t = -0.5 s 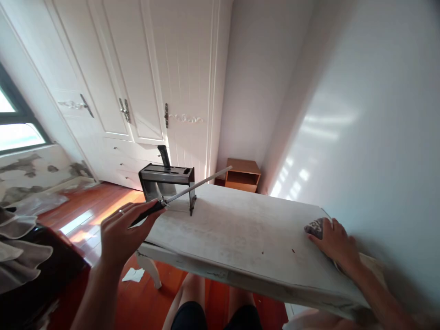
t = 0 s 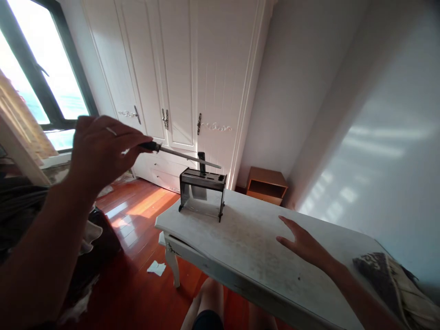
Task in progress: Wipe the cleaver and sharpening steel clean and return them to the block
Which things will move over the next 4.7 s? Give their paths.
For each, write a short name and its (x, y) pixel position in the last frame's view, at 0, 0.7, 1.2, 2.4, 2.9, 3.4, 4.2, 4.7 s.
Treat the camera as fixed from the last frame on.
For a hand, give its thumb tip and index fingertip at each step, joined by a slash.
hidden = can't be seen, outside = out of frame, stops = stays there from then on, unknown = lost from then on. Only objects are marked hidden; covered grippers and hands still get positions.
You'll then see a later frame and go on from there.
black-handled sharpening steel: (172, 152) (191, 144) (204, 144) (203, 176) (203, 175) (205, 173) (258, 186) (355, 215)
black knife block: (202, 192) (202, 192) (202, 192) (202, 192) (202, 192) (202, 191) (253, 205) (338, 236)
left hand: (145, 141)/(150, 139) (189, 127)/(184, 131) (205, 130)/(202, 133) (204, 164)/(201, 170) (192, 157)/(197, 145) (183, 177)/(188, 183) (233, 193)/(235, 196) (309, 217)/(307, 213)
right hand: (278, 236)/(280, 217) (274, 259)/(272, 245) (274, 259)/(270, 247) (274, 259)/(271, 248) (268, 248)/(266, 237) (214, 203)/(224, 186) (268, 222)/(270, 207) (364, 260)/(363, 242)

